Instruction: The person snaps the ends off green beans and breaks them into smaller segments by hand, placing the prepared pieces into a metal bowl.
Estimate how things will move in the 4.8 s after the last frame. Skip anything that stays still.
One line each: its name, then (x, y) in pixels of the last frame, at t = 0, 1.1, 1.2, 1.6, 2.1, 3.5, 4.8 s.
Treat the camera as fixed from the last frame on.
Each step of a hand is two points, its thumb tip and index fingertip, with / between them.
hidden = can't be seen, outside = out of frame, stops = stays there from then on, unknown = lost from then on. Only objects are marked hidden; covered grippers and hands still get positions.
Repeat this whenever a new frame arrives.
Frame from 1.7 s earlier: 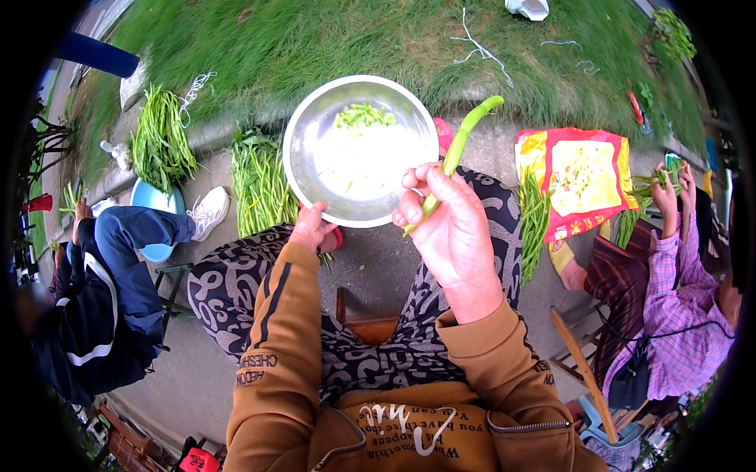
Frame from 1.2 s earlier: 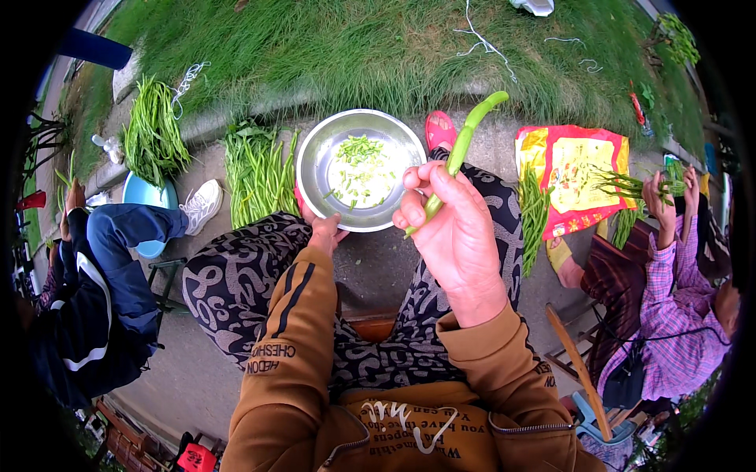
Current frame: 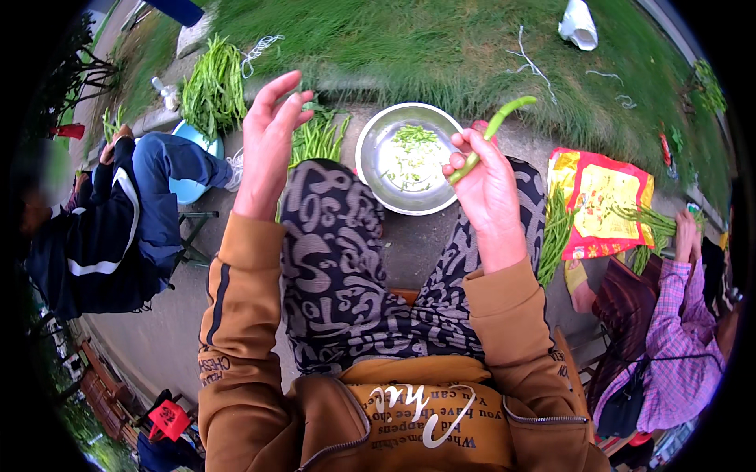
single thick green stalk: (487, 137) (479, 138) (479, 137) (474, 139) (470, 140) (463, 139) (462, 140)
left hand: (299, 94)/(297, 76) (328, 228)/(324, 215) (314, 221)/(302, 205) (292, 232)/(262, 220) (306, 232)/(285, 221) (297, 221)/(280, 216) (310, 216)/(294, 210)
right hand: (480, 135)/(468, 132) (477, 140)/(464, 138) (479, 138)/(465, 136) (476, 144)/(462, 142) (470, 142)/(456, 142) (462, 143)/(448, 143) (461, 143)/(447, 144)

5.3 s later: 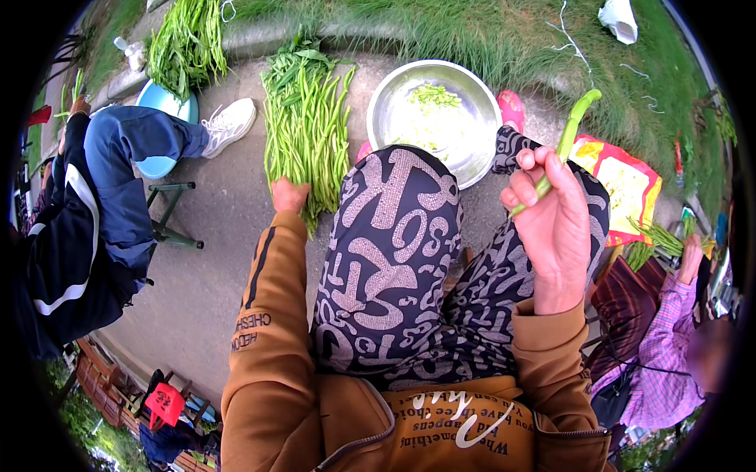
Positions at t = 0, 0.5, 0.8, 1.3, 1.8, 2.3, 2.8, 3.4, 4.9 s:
single thick green stalk: (561, 155) (566, 158) (566, 158) (567, 159) (534, 136) (513, 144) (457, 166) (498, 165) (382, 174)
bunch of green stalks: (289, 159) (287, 167) (304, 179) (292, 175) (89, 154) (423, 185) (418, 189) (406, 179) (365, 185)
left hand: (305, 188)/(287, 183) (293, 189)/(290, 177) (308, 193)/(305, 179) (285, 200)/(295, 189) (68, 207)/(105, 84) (449, 213)/(450, 195) (449, 222)/(451, 194) (441, 208)/(437, 181) (385, 173)/(385, 153)
right hand: (561, 159)/(544, 154) (563, 161)/(547, 157) (565, 162)/(546, 156) (563, 161)/(545, 156) (545, 168)/(500, 149) (500, 220)/(484, 186) (459, 234)/(453, 215) (469, 229)/(467, 213) (463, 221)/(454, 204)

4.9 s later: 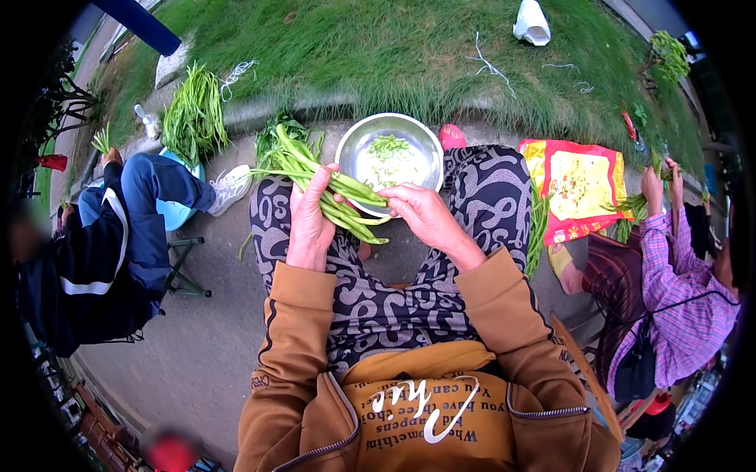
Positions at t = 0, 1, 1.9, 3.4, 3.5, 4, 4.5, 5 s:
left hand: (323, 170)/(327, 165) (343, 176)/(334, 165) (328, 171)/(322, 161) (338, 173)/(331, 164) (337, 173)/(330, 164) (326, 169)/(321, 161) (319, 167)/(314, 158) (326, 168)/(324, 159)
right hand: (392, 204)/(383, 193) (404, 192)/(398, 192) (391, 194)/(386, 186) (405, 179)/(404, 182) (404, 179)/(404, 182) (393, 205)/(386, 203) (391, 209)/(387, 202) (396, 197)/(394, 190)

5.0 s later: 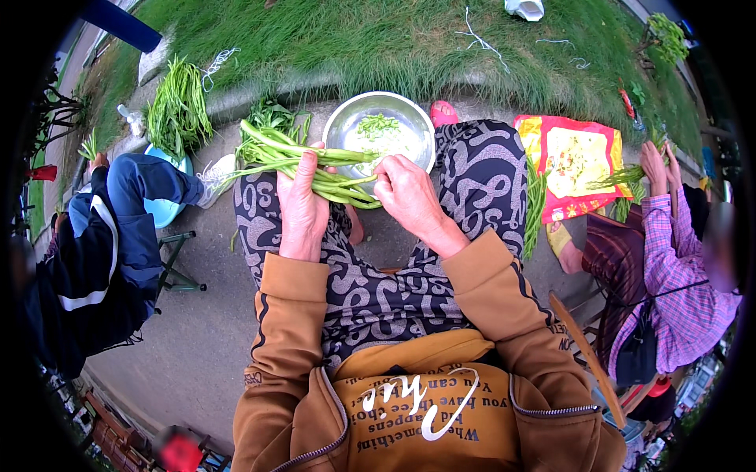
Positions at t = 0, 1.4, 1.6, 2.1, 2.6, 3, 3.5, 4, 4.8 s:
single thick green stalk: (302, 151) (352, 143) (357, 140) (352, 150) (353, 148) (361, 149) (313, 107) (308, 113) (323, 142)
bunch of green stalks: (299, 164) (333, 158) (329, 160) (337, 160) (337, 162) (350, 155) (291, 111) (285, 126) (306, 147)
left hand: (307, 152)/(306, 143) (357, 169)/(350, 155) (350, 168)/(349, 156) (352, 166)/(352, 153) (344, 162)/(355, 149) (325, 159)/(368, 142) (281, 95)/(290, 76) (266, 101)/(271, 86) (287, 122)/(297, 106)
right hand: (384, 178)/(382, 172) (366, 180)/(367, 171) (382, 165)/(382, 161) (356, 187)/(360, 166) (365, 175)/(366, 155) (356, 214)/(350, 185) (373, 183)/(368, 147) (379, 175)/(376, 169) (396, 168)/(398, 164)

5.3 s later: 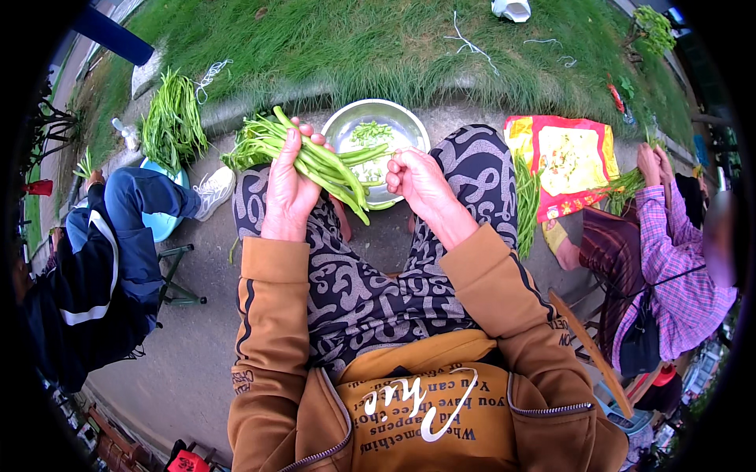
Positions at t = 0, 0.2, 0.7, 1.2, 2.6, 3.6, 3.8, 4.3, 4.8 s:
single thick green stalk: (324, 155) (325, 154) (315, 153) (319, 152) (308, 134) (305, 133) (306, 137) (314, 137) (316, 147)
left hand: (291, 130)/(299, 119) (291, 130)/(298, 119) (275, 133)/(284, 122) (279, 132)/(288, 123) (268, 124)/(278, 118) (265, 125)/(272, 120) (265, 127)/(273, 122) (271, 126)/(280, 121) (293, 130)/(300, 129)
right hand: (398, 157)/(399, 161) (395, 154)/(397, 156) (385, 171)/(385, 164) (388, 168)/(391, 169) (383, 177)/(385, 174) (382, 163)/(380, 166) (380, 174)/(381, 171) (387, 162)/(387, 167) (401, 137)/(405, 136)

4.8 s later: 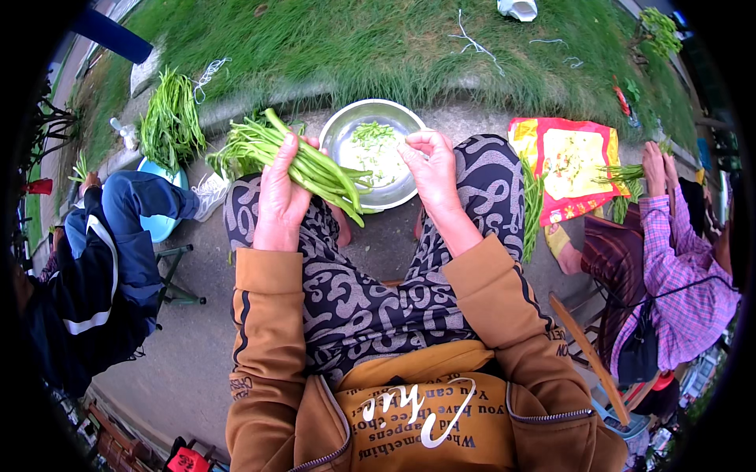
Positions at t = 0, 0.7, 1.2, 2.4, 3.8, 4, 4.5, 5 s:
single thick green stalk: (313, 155) (378, 128) (340, 139) (307, 138) (298, 140) (300, 139) (311, 140) (311, 139)
bunch of green stalks: (295, 160) (319, 154) (321, 147) (281, 144) (273, 149) (273, 149) (283, 148) (283, 147)
left hand: (289, 137)/(297, 136) (343, 154)/(344, 138) (347, 147)/(349, 131) (313, 130)/(310, 128) (303, 129)/(295, 127) (313, 129)/(290, 121) (322, 131)/(296, 121) (321, 130)/(300, 120)
right hand: (402, 143)/(406, 142) (387, 159)/(389, 146) (357, 201)/(366, 187) (372, 193)/(369, 191) (364, 176)/(364, 168) (353, 193)/(355, 181) (364, 184)/(363, 176) (379, 165)/(376, 165)

